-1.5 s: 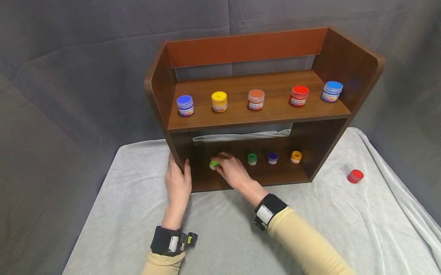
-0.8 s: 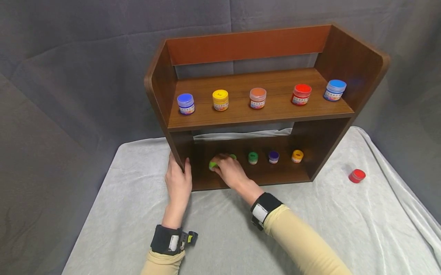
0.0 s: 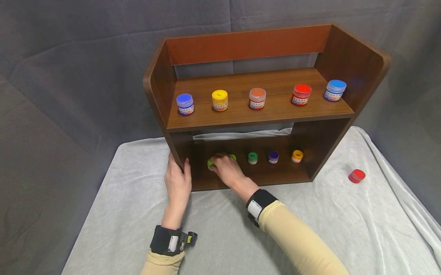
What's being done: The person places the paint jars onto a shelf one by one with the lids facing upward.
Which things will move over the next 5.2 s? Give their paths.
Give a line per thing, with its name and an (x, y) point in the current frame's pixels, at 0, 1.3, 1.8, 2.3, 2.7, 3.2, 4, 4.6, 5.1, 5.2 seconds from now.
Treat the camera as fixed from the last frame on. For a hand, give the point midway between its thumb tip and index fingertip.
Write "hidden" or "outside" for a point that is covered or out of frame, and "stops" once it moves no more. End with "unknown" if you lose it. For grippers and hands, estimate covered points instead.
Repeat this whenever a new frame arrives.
right hand: (212, 164) (212, 159) (220, 155) (240, 157) (262, 159) (288, 165) (324, 173) (341, 168) (346, 172) (347, 172)

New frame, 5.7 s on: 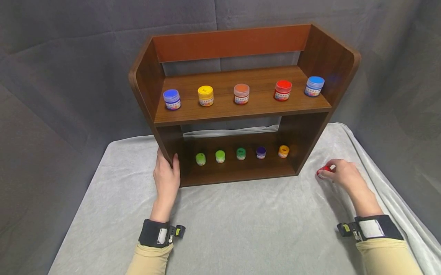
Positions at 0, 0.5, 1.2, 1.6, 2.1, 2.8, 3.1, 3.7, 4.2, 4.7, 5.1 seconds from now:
red paint jar: (324, 172) (305, 180) (303, 180) (295, 178) (274, 173) (251, 172) (242, 171) (229, 167) (222, 166) (213, 165) (205, 162)
right hand: (318, 170) (300, 178) (298, 179) (291, 176) (273, 171) (251, 171) (243, 169) (232, 166) (224, 166) (216, 164) (208, 160)

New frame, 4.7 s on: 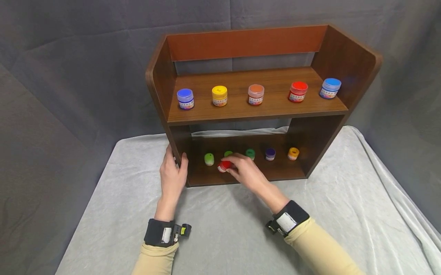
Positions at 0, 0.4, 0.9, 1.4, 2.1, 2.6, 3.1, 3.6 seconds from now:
red paint jar: (224, 166) (216, 162) (209, 158) (202, 158) (199, 160) (197, 160) stops
right hand: (225, 165) (217, 161) (210, 157) (203, 158) (200, 159) stops

